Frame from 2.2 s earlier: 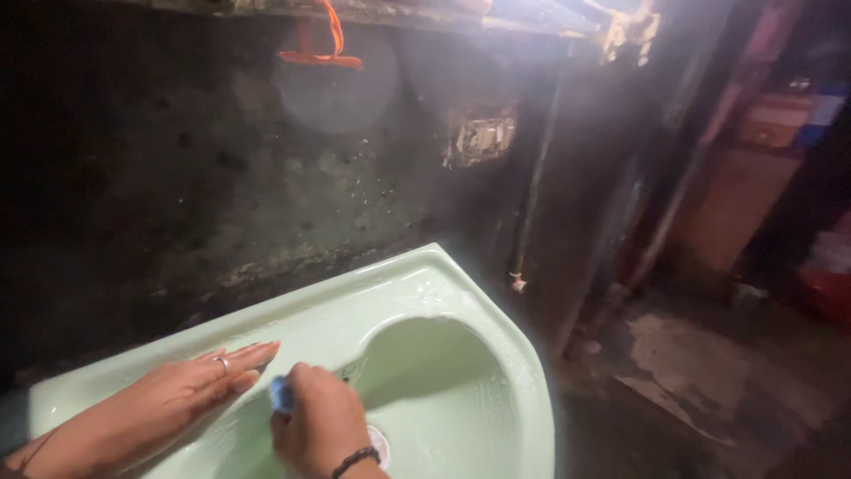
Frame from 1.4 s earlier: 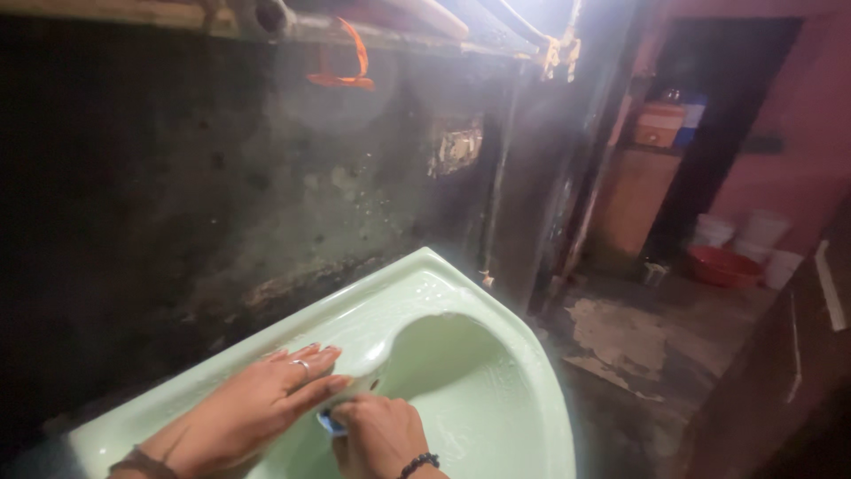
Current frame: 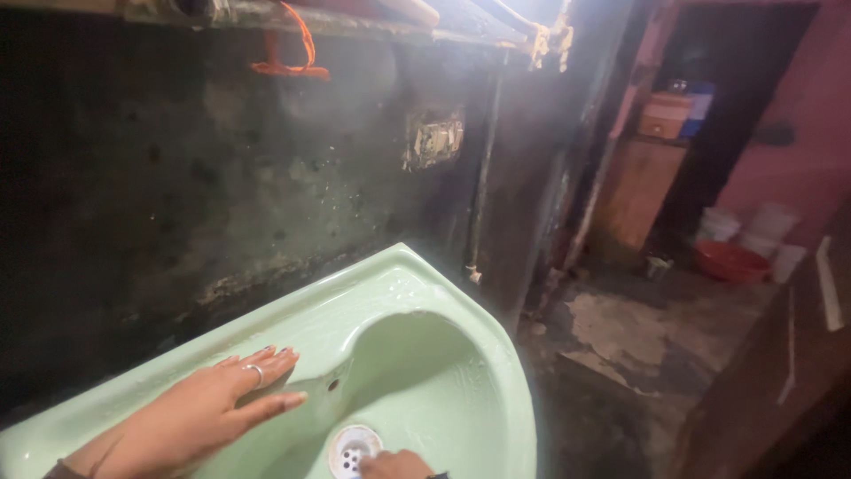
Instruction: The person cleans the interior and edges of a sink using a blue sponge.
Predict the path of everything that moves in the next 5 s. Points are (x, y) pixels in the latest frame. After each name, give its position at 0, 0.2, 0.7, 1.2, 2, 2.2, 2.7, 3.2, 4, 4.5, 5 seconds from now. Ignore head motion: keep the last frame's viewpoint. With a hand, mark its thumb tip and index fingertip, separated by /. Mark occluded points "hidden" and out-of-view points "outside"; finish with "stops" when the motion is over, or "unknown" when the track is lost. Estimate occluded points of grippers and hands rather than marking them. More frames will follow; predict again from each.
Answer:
blue sponge: (357, 453) (382, 452) (377, 441) outside (339, 465) outside (401, 473) (368, 440) (363, 430) (383, 437) (372, 445)
left hand: (289, 402)/(296, 356) (293, 403)/(292, 360) (303, 413)/(305, 352) (298, 414)/(302, 360) (276, 415)/(292, 357) (269, 414)/(287, 360) outside/(405, 457) outside/(375, 453) (391, 472)/(365, 418) outside/(381, 454) (360, 478)/(377, 458)
right hand: (370, 478)/(373, 468) (403, 463)/(399, 459) (396, 456)/(384, 446) outside outside/(333, 470) outside (476, 449)/(458, 434) (477, 433)/(462, 435) (486, 433)/(472, 434) (477, 433)/(464, 438) (471, 435)/(455, 438)

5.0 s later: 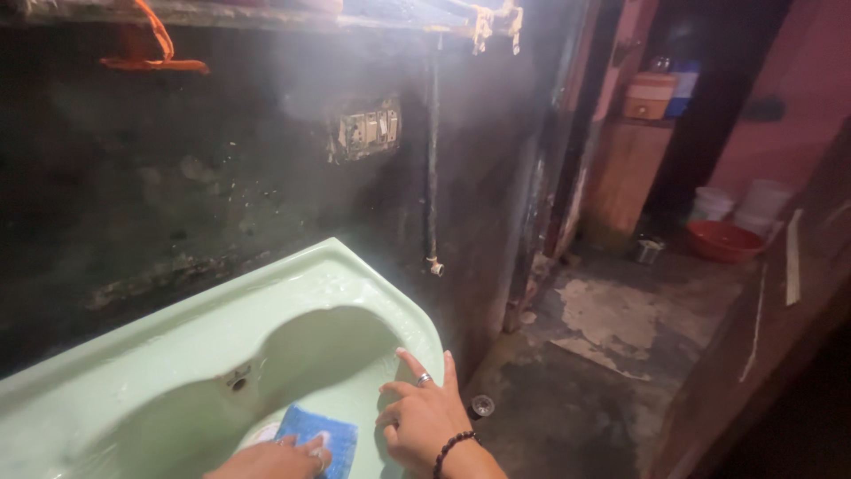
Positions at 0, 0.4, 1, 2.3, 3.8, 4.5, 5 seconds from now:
blue sponge: (316, 443) (301, 456) (310, 445) (322, 431) (311, 410) (321, 450) (337, 461)
left hand: (302, 477)/(323, 456) outside/(295, 477) (305, 471)/(317, 446) (321, 466)/(299, 432) (288, 465)/(321, 414) outside/(333, 469) outside
right hand: (394, 430)/(381, 434) (389, 433)/(376, 435) (386, 434)/(383, 434) (385, 435)/(381, 436) (379, 451)/(376, 449) (384, 449)/(391, 449) (381, 451)/(386, 447)

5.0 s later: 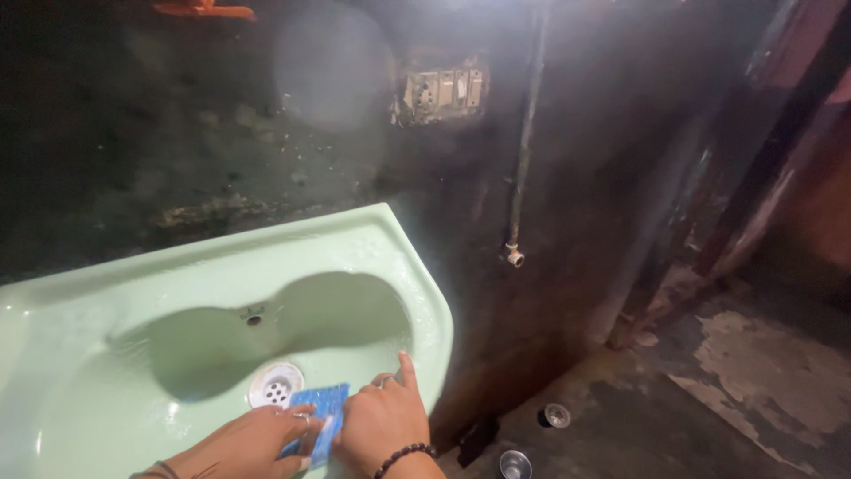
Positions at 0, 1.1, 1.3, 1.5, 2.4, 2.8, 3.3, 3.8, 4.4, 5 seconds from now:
blue sponge: (318, 416) (340, 379) (324, 352) (308, 361) outside outside (311, 472) outside outside (196, 444)
left hand: (292, 466)/(305, 452) (287, 406)/(336, 393) (291, 385)/(338, 365) (272, 395)/(324, 371) outside outside outside outside (121, 462)/(141, 427) (56, 380)/(103, 316)
right hand: (348, 426)/(360, 423) (358, 408)/(343, 371) (361, 406)/(345, 368) (357, 413)/(344, 378) (345, 421)/(341, 406) (352, 420)/(345, 409) (353, 428)/(347, 420) (351, 425)/(345, 429) outside/(240, 476) outside

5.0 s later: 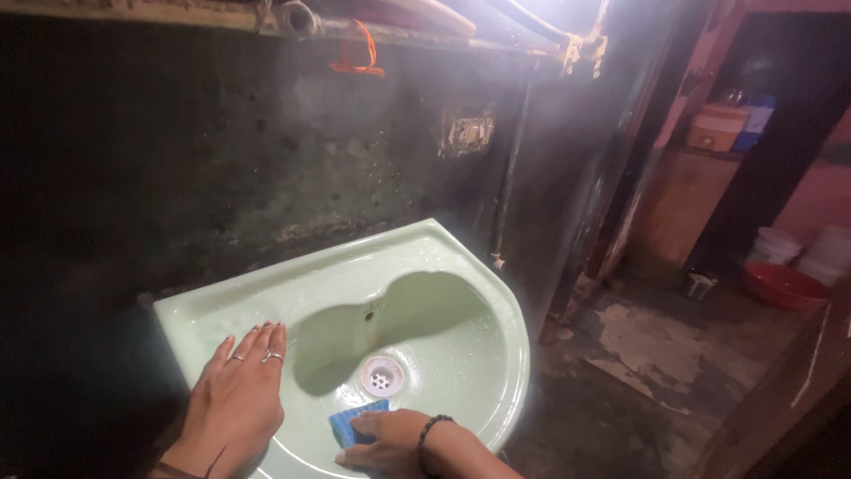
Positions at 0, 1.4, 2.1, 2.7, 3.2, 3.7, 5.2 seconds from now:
blue sponge: (358, 424) (400, 368) (390, 357) (358, 381) (374, 365) (367, 368) (357, 384)
left hand: (257, 380)/(277, 324) (287, 360)/(280, 304) (291, 361)/(292, 297) (296, 359)/(290, 301) (298, 353)/(295, 296) (299, 353)/(296, 295) (317, 362)/(301, 298)
right hand: (367, 471)/(343, 464) (434, 391)/(402, 364) (393, 380)/(389, 372) (377, 383)/(368, 375) (391, 375)/(379, 366) (389, 379)/(367, 366) (377, 387)/(366, 385)

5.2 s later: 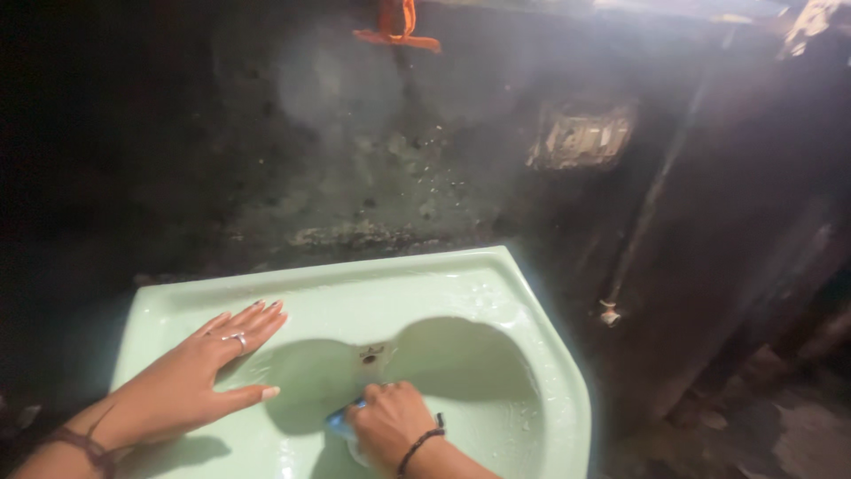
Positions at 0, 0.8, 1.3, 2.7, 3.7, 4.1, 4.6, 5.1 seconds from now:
blue sponge: (347, 418) (372, 430) (353, 406) (379, 421) (369, 457) (363, 439) (370, 432) (372, 430)
left hand: (272, 394)/(289, 309) (271, 389)/(289, 309) (258, 385)/(282, 311) (251, 384)/(278, 311) (252, 386)/(282, 311) (261, 393)/(285, 313) (257, 389)/(280, 308) (253, 390)/(278, 306)
right hand: (367, 431)/(358, 423) (388, 439)/(386, 436) (369, 431)/(368, 414) (404, 422)/(403, 423) (402, 459)/(401, 457) (384, 452)/(378, 445) (388, 447)/(389, 429) (369, 434)/(391, 435)

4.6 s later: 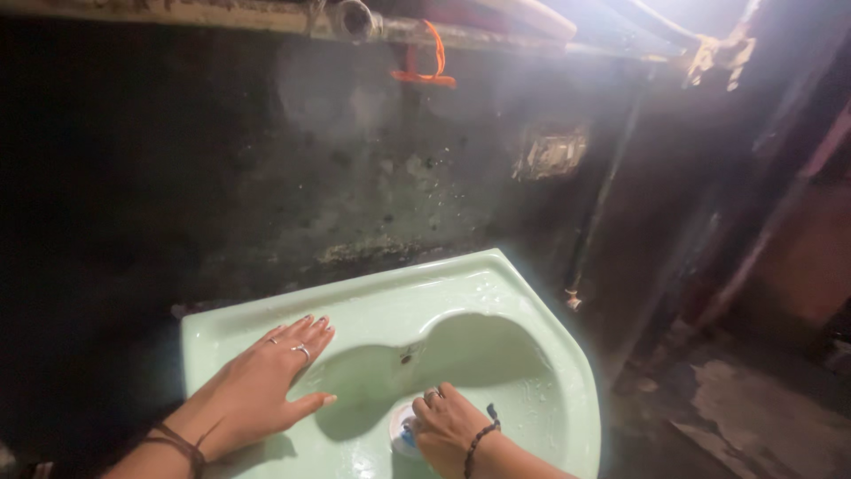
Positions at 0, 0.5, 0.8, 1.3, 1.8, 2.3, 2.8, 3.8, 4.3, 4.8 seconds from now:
blue sponge: (410, 431) (412, 428) (406, 396) (408, 393) (347, 410) (361, 460) outside outside outside outside
left hand: (327, 399)/(330, 324) (318, 403)/(325, 323) (318, 397)/(324, 324) (314, 396)/(323, 327) (311, 391)/(322, 330) (325, 400)/(318, 332) (339, 413)/(344, 339) (297, 437)/(282, 361) (294, 441)/(277, 357) (307, 471)/(297, 393)
right hand: (430, 441)/(425, 425) (413, 431)/(429, 430) (417, 410)/(413, 397) (428, 411)/(422, 400) (371, 425)/(373, 419) (451, 436)/(456, 436) outside outside outside outside

